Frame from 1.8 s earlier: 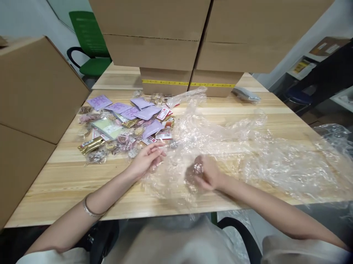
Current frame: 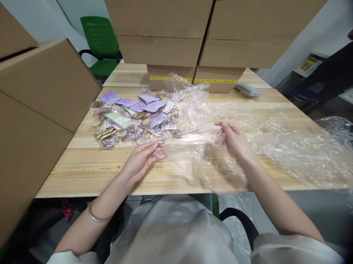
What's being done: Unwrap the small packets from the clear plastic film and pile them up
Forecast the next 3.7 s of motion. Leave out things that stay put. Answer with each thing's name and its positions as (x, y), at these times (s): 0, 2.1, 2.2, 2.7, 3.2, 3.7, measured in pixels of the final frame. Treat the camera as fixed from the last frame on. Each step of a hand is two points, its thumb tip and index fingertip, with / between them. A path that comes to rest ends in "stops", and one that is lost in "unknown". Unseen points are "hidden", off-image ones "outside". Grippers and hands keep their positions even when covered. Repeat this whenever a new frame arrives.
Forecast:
clear plastic film sheet: (190, 147) (178, 172) stops
bunch of purple paper packets: (156, 111) (156, 111) (154, 112) (155, 111) (194, 156) (191, 160)
left hand: (162, 144)/(164, 143) (158, 110)/(159, 99) (156, 110)/(161, 102) (151, 116)/(153, 116) (184, 164)/(187, 162) (185, 171)/(201, 169)
right hand: (218, 121)/(213, 126) (187, 162)/(184, 145) (187, 162)/(184, 145) (188, 166)/(184, 144) (206, 163)/(204, 161) (204, 190)/(196, 184)

